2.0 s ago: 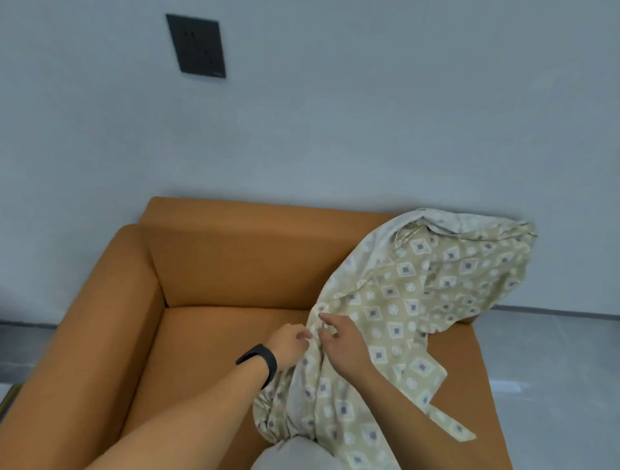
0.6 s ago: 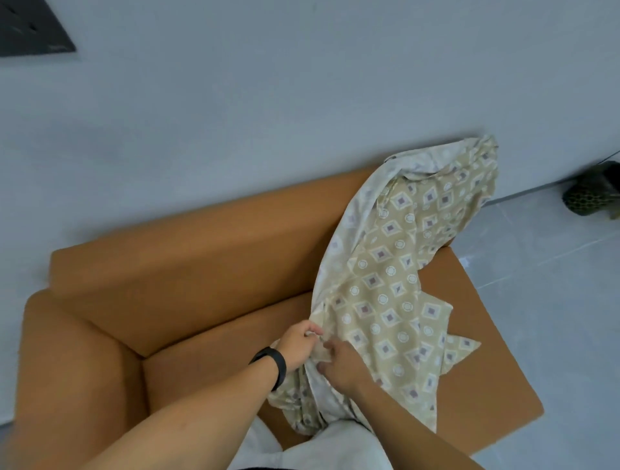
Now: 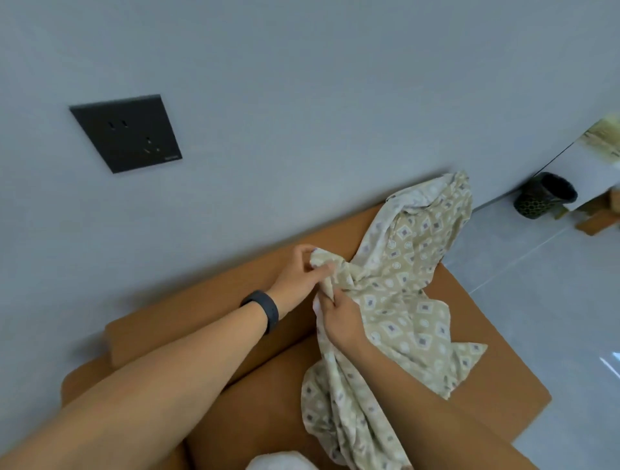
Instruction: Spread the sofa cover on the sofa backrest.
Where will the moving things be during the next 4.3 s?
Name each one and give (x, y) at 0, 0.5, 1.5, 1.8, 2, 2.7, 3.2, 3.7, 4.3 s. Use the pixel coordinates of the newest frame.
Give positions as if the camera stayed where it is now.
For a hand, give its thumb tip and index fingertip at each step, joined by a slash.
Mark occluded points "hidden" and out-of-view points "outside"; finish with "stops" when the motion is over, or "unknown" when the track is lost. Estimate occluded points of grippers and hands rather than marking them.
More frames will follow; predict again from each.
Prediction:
beige patterned sofa cover: (387, 310) (324, 300) (283, 278) (270, 284) (274, 283) (280, 275) (310, 289) (314, 303) (373, 361)
left hand: (333, 263)/(320, 249) (276, 278)/(280, 261) (139, 322)/(109, 322) (111, 348)/(111, 345) (46, 311)/(50, 320) (142, 309)/(141, 302) (211, 299)/(195, 279) (300, 364)/(303, 336) outside
right hand: (325, 292)/(319, 307) (268, 182)/(260, 186) (188, 317)/(188, 288) (180, 323)/(180, 283) (187, 328)/(178, 285) (195, 286)/(195, 264) (232, 295)/(234, 268) (357, 391)/(354, 375) outside

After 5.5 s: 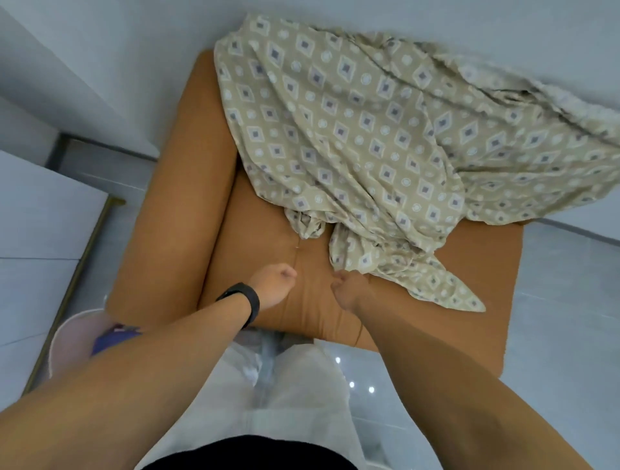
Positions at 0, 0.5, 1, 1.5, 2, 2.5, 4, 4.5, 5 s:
beige patterned sofa cover: (387, 145) (375, 175) (411, 157) (381, 205) (377, 230) (331, 204) (477, 255) (424, 249) (373, 240)
left hand: (291, 276)/(299, 276) (291, 294)/(297, 293) (330, 280)/(333, 273) (390, 273)/(388, 278) (464, 204)/(463, 239) (331, 292)/(370, 227) (528, 328)/(507, 332) (507, 279)/(494, 274) (424, 281)/(423, 278)
right hand: (335, 283)/(336, 273) (345, 255)/(348, 253) (394, 257)/(393, 241) (489, 264)/(486, 248) (363, 310)/(410, 286) (408, 279)/(402, 284) (602, 339)/(592, 350) (586, 322)/(565, 303) (468, 287)/(456, 281)

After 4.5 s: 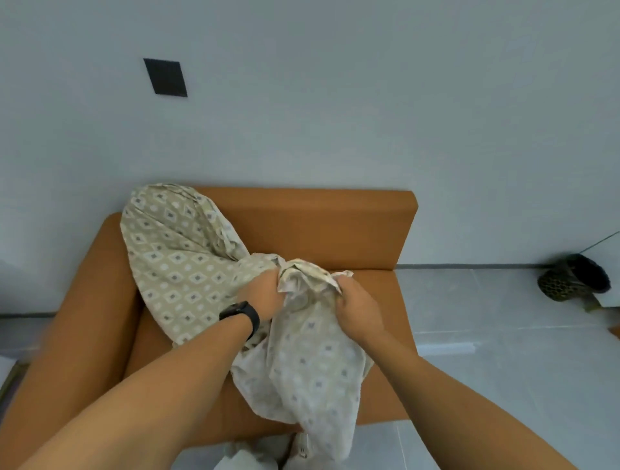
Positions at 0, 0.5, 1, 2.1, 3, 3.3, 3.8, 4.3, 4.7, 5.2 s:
beige patterned sofa cover: (242, 286) (215, 294) (231, 292) (262, 269) (252, 273) (259, 266) (315, 216) (329, 200) (335, 215) (342, 217)
left hand: (290, 285)/(289, 287) (259, 311)/(262, 311) (281, 289)/(285, 287) (318, 271)/(307, 272) (307, 265)/(305, 263) (303, 265)/(294, 259) (304, 198)/(298, 197) (330, 170)/(326, 154) (349, 192)/(340, 185) (360, 186)/(337, 190)
right hand: (338, 293)/(328, 288) (283, 303)/(287, 306) (309, 292)/(308, 291) (335, 252)/(333, 253) (310, 257)/(310, 250) (322, 238)/(327, 240) (373, 144)/(379, 151) (402, 151)/(404, 155) (400, 184)/(404, 186) (436, 187)/(434, 185)

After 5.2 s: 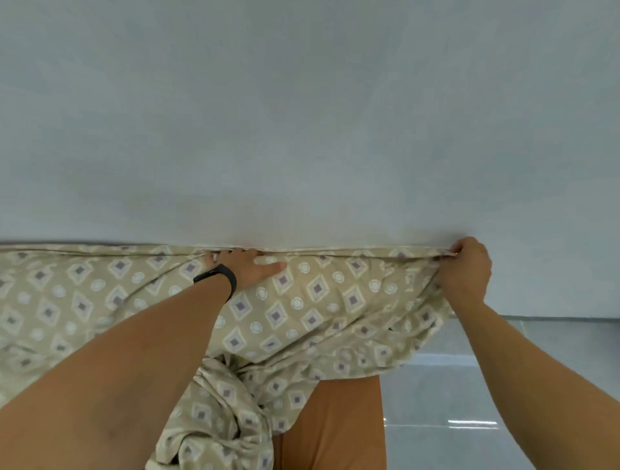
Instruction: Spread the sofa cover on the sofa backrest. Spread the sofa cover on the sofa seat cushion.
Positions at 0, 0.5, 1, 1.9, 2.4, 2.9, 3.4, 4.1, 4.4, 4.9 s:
beige patterned sofa cover: (242, 329) (251, 330) (228, 357) (171, 370) (87, 445) outside outside outside hidden hidden
left hand: (287, 263)/(260, 252) (275, 250)/(259, 257) (235, 307)/(237, 273) outside outside outside outside unknown
right hand: (455, 262)/(450, 256) (408, 282)/(408, 293) (420, 285)/(423, 288) outside outside outside unknown

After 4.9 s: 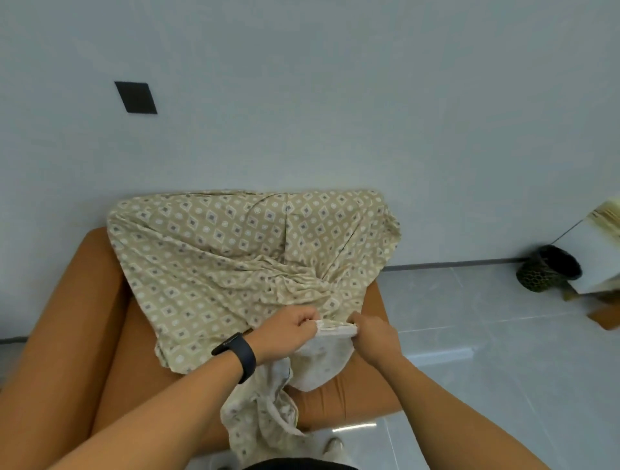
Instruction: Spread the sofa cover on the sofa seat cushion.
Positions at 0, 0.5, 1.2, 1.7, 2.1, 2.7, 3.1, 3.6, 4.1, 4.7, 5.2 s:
beige patterned sofa cover: (257, 276) (277, 273) (323, 272) (364, 276) (384, 285) (373, 279) (363, 271) (353, 271) (350, 266) (340, 270) (337, 269)
left hand: (313, 326)/(309, 335) (368, 362)/(362, 366) (400, 347)/(407, 326) (528, 306)/(535, 296) (465, 337)/(447, 299) (493, 324)/(482, 331) (478, 316)/(470, 322) (409, 357)/(401, 328) (446, 304)/(436, 319) (391, 366)/(379, 334) (361, 297)/(360, 309)
right hand: (354, 331)/(352, 330) (394, 296)/(381, 298) (440, 332)/(413, 335) (535, 312)/(529, 328) (550, 251)/(544, 266) (560, 297)/(551, 297) (447, 348)/(448, 345) (491, 300)/(477, 302) (417, 342)/(438, 325) (457, 299)/(442, 305) (466, 294)/(472, 291)

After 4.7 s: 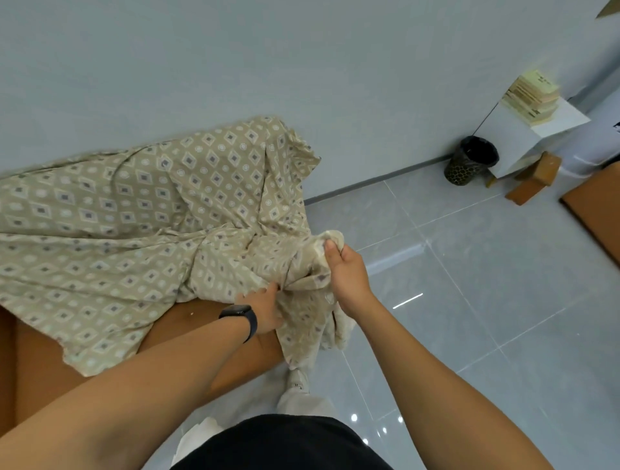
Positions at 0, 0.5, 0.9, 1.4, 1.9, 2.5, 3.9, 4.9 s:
beige patterned sofa cover: (199, 237) (193, 238) (167, 241) (117, 267) (116, 271) (91, 264) (117, 271) (80, 278)
left hand: (287, 320)/(276, 288) (239, 259)/(241, 272) (232, 240)/(227, 257) (215, 350)/(201, 307) (214, 314)/(205, 305) (136, 236)/(135, 256) (88, 289)/(98, 290) (189, 290)/(156, 249)
right hand: (329, 241)/(316, 250) (344, 231)/(355, 223) (231, 309)/(242, 303) (188, 263)/(199, 286) (199, 221)/(204, 224) (150, 316)/(185, 273) (189, 316)/(203, 287) (144, 216)/(126, 214)

